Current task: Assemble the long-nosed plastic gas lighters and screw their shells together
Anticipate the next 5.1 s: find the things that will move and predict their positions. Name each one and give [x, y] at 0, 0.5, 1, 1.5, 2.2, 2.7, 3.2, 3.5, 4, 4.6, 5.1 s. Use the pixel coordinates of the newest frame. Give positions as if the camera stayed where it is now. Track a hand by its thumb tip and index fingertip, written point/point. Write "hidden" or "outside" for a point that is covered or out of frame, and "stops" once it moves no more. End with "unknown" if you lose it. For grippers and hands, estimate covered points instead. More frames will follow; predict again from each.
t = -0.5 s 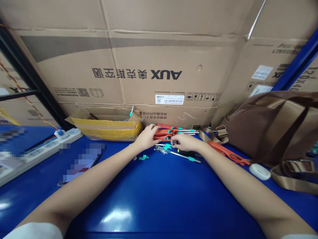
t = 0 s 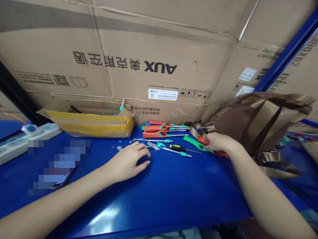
green lighter shell half: [195, 143] [194, 142] [169, 154] [173, 167] [167, 180] [148, 171] [163, 178] [161, 178] [156, 178] stops
green lighter shell half: hidden hidden [175, 146] [177, 148] [175, 152] [165, 173] [159, 159] stops
metal nozzle tube with wires and teal collar: [157, 141] [157, 141] [157, 141] [157, 141] [157, 141] [157, 141] [157, 141] [156, 140] [162, 132] [167, 158] [165, 169]
left hand: [149, 161]/[150, 159] [151, 172]/[153, 171] [153, 173]/[156, 153] [156, 175]/[166, 162] [151, 169]/[157, 169] [147, 165]/[151, 168] [151, 178]/[158, 170] [151, 185]/[159, 175] [145, 178]/[148, 173] [150, 162]/[149, 162] [158, 182]/[160, 173]
right hand: [205, 149]/[208, 146] [204, 144]/[205, 144] [178, 156]/[179, 157] [174, 150]/[177, 149] [174, 151]/[172, 142] [170, 167]/[168, 169] [167, 148]/[165, 150] [166, 143]/[166, 142] [172, 136]/[171, 136] [172, 158]/[174, 164] [167, 170]/[168, 174]

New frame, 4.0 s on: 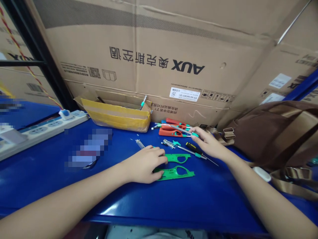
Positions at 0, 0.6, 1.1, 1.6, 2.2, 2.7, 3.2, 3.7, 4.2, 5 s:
green lighter shell half: [173, 174] [176, 173] [175, 173] [174, 173] [173, 171] [173, 168] stops
metal nozzle tube with wires and teal collar: [182, 131] [186, 157] [184, 168] [191, 162] [192, 174] [192, 171] [192, 170] [192, 171] [192, 168] [193, 171]
left hand: [163, 173]/[165, 168] [169, 158]/[168, 158] [176, 179]/[178, 170] [167, 180]/[171, 169] [170, 178]/[167, 167] [170, 175]/[169, 166] [169, 174]/[171, 165] [169, 173]/[169, 170] [170, 170]/[169, 169] [171, 167]/[173, 166]
right hand: [192, 136]/[190, 136] [190, 158]/[192, 164] [186, 168]/[185, 172] [191, 163]/[190, 166] [193, 178]/[194, 177] [191, 178]/[194, 173] [193, 170]/[193, 173] [195, 175]/[196, 174] [196, 170]/[195, 174] [196, 173]/[194, 174]

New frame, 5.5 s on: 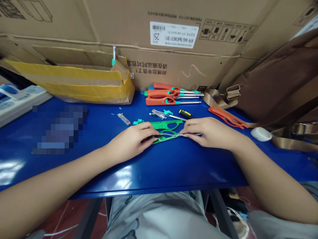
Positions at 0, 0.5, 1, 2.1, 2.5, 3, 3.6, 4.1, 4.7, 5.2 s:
metal nozzle tube with wires and teal collar: [180, 135] [179, 135] [179, 142] [181, 145] [188, 144] [188, 144] [182, 143] hidden hidden hidden
small teal plastic trigger: [168, 112] [168, 112] [168, 112] [168, 112] [168, 112] [167, 108] [168, 136] [166, 141] [165, 139] [166, 139]
left hand: [156, 139]/[161, 137] [155, 137]/[161, 136] [156, 139]/[158, 139] [157, 140]/[161, 139] [158, 144]/[161, 138] [158, 144]/[161, 136] [162, 142]/[162, 140] [160, 147]/[164, 142] [161, 141]/[159, 141] [152, 140]/[156, 136]
right hand: [185, 135]/[181, 137] [185, 135]/[176, 137] [183, 143]/[177, 145] [175, 148]/[174, 152] [171, 123]/[166, 120] [168, 110]/[167, 110] [171, 135]/[164, 137] [169, 138]/[165, 141] [167, 140]/[162, 140] [172, 141]/[172, 142]

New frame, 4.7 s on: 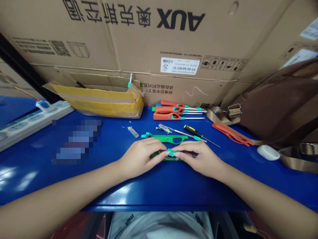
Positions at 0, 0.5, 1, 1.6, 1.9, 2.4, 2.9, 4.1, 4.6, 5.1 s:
left hand: [168, 154]/[166, 154] [159, 153]/[162, 150] [160, 151]/[164, 152] [163, 154]/[163, 154] [163, 154]/[163, 155] [165, 156]/[167, 156] [166, 156]/[168, 155] [166, 157]/[167, 159] [167, 165]/[166, 159] [166, 165]/[167, 159]
right hand: [174, 154]/[169, 153] [178, 155]/[178, 157] [179, 157]/[176, 160] [181, 158]/[183, 158] [183, 158]/[183, 161] [179, 158]/[177, 157] [176, 156]/[176, 157] [178, 157]/[180, 161] [178, 158]/[180, 161] [178, 160]/[180, 164]

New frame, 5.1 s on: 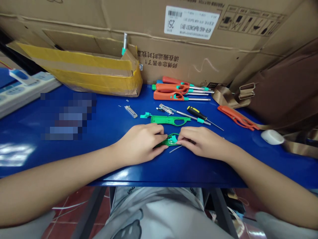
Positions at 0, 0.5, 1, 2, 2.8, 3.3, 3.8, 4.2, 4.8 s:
green lighter shell half: [167, 141] [164, 141] [164, 142] [165, 139] [163, 139] [162, 137] [163, 136] [172, 139] [171, 137]
metal nozzle tube with wires and teal collar: hidden hidden [208, 135] hidden hidden hidden hidden [208, 155] hidden
small clear gas tank: [131, 112] [131, 112] [131, 112] [131, 112] [131, 112] [131, 112] [145, 121] [165, 135] [167, 134]
left hand: [166, 146]/[167, 140] [165, 147]/[170, 140] [169, 146]/[176, 137] [169, 140]/[174, 133] [162, 142]/[166, 141] [128, 112]/[136, 110] [147, 124]/[146, 120] [166, 141]/[162, 133] [171, 133]/[170, 135]
right hand: [178, 142]/[180, 145] [177, 144]/[178, 135] [176, 145]/[175, 145] [176, 142]/[176, 134] [176, 143]/[174, 141] [177, 144]/[176, 140] [179, 141]/[179, 142] [175, 140]/[179, 136] [179, 138]/[178, 141]

